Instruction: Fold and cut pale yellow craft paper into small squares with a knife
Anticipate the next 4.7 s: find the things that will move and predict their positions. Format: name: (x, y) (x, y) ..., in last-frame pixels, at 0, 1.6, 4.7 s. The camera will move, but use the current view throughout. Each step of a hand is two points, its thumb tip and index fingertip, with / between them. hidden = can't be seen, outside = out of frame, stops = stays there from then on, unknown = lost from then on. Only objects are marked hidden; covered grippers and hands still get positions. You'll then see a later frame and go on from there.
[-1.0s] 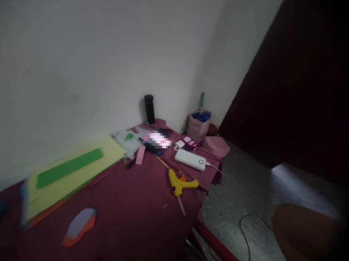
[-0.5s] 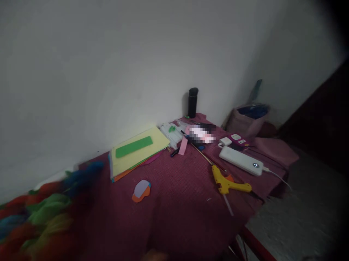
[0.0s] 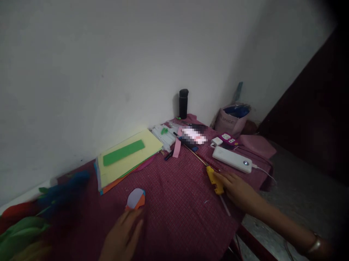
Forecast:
yellow hot glue gun: (216, 181) (193, 121) hidden
stack of lilac and orange paper cutouts: (136, 199) (147, 185) hidden
white charging cable: (268, 175) hidden (289, 178)
left hand: (141, 224)/(143, 213) (145, 188)/(145, 179) (297, 165)/(288, 171)
right hand: (227, 187)/(213, 177) (178, 132)/(177, 132) unknown

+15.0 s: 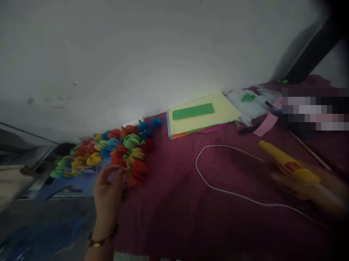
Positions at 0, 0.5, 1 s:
yellow hot glue gun: (336, 185) (246, 158) (244, 163)
stack of lilac and orange paper cutouts: hidden (159, 189) (163, 181)
left hand: (130, 168)/(128, 167) (165, 184)/(168, 182) (163, 177)/(169, 175)

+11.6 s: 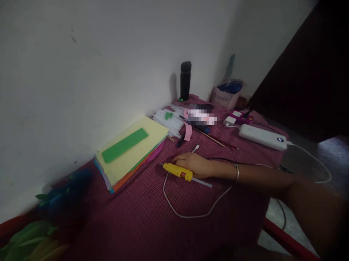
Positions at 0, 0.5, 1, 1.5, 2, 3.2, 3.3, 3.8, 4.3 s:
yellow hot glue gun: (179, 172) (177, 170) (189, 180) (183, 186) (180, 179) (192, 177) stops
stack of lilac and orange paper cutouts: hidden hidden hidden (136, 206) (130, 201) (145, 189) (145, 192) (149, 193) (153, 201)
right hand: (179, 176)/(173, 169) (178, 174)/(172, 169) (190, 184)/(184, 178) (195, 187)/(183, 182) (189, 184)/(179, 176) (153, 177)/(154, 183) (152, 189)/(154, 187) (158, 187)/(162, 184) (162, 189)/(160, 192)

